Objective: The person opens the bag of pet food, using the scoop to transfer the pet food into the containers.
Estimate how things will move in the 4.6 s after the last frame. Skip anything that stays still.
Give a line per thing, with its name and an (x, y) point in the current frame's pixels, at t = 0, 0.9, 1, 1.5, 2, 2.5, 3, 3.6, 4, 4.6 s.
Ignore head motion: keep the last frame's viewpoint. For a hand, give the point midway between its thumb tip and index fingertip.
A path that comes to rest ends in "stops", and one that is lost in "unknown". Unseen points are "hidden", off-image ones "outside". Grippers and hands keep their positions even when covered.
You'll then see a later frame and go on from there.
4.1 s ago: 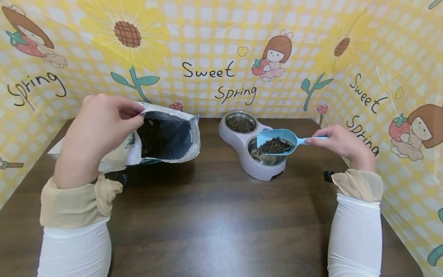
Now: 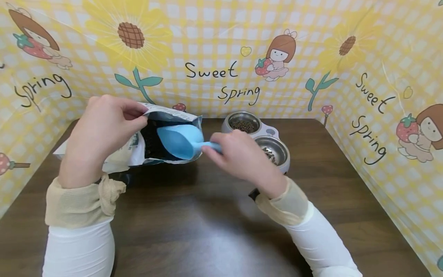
light blue plastic scoop: (188, 142) (171, 134) (171, 136) (167, 142) (168, 144) (168, 146) (168, 146) (171, 145) (172, 143) (174, 141)
right hand: (205, 151) (176, 143) (176, 144) (174, 150) (176, 152) (178, 151) (181, 150) (187, 146) (190, 144) (191, 143)

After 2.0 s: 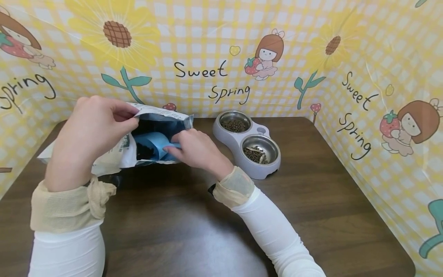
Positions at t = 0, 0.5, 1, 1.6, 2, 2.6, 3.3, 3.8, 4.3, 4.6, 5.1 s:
light blue plastic scoop: (158, 145) (158, 147) (158, 147) (161, 145) (162, 143) (164, 142) (165, 141) (169, 139) (174, 138) (178, 137) (186, 137)
right hand: (167, 152) (169, 152) (171, 151) (177, 146) (180, 144) (182, 143) (183, 141) (190, 138) (197, 137) (201, 136) (211, 135)

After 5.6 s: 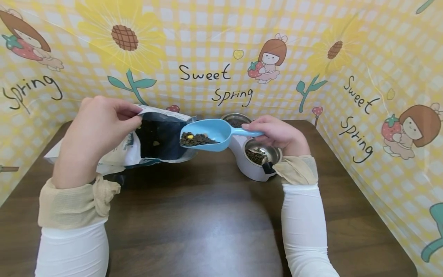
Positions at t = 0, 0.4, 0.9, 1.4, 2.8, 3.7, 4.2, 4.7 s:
light blue plastic scoop: (215, 134) (247, 125) (286, 133) (290, 138) (283, 143) stops
right hand: (241, 133) (270, 129) (303, 138) (309, 144) (302, 146) (295, 145) stops

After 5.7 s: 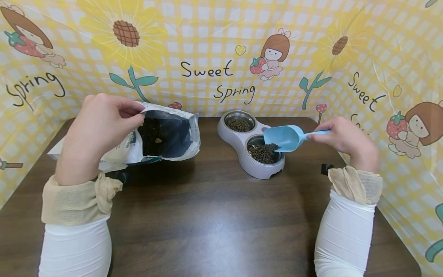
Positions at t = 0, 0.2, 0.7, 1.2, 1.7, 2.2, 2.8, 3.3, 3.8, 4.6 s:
light blue plastic scoop: (290, 138) (291, 137) (291, 115) (288, 122) (281, 128) stops
right hand: (302, 139) (302, 139) (310, 126) (292, 130) (282, 136) (279, 149) (278, 145) (280, 144) (286, 120) (205, 130)

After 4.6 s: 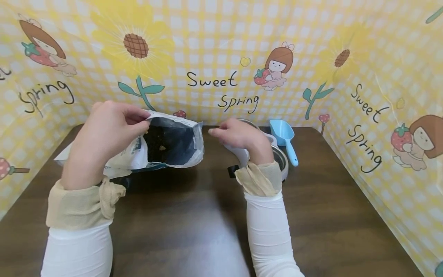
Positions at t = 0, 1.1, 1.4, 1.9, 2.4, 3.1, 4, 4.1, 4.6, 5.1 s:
teal and white pet food bag: (141, 144) (137, 142) (142, 139) (142, 132) (137, 128) (135, 125) stops
left hand: (145, 120) (139, 115) (134, 107) (110, 87) (117, 97) (106, 84) (99, 82) (98, 83) (98, 85) (98, 80)
right hand: (210, 138) (189, 144) (187, 131) (181, 103) (172, 91) (156, 81) (105, 79) (107, 82) (105, 87) (106, 91)

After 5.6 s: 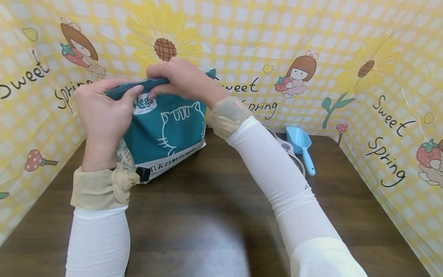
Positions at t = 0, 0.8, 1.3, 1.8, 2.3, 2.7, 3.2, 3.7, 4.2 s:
right hand: (147, 93) (150, 91) (153, 91) (163, 92) (165, 93) (168, 93) (174, 93) (181, 88) (188, 83)

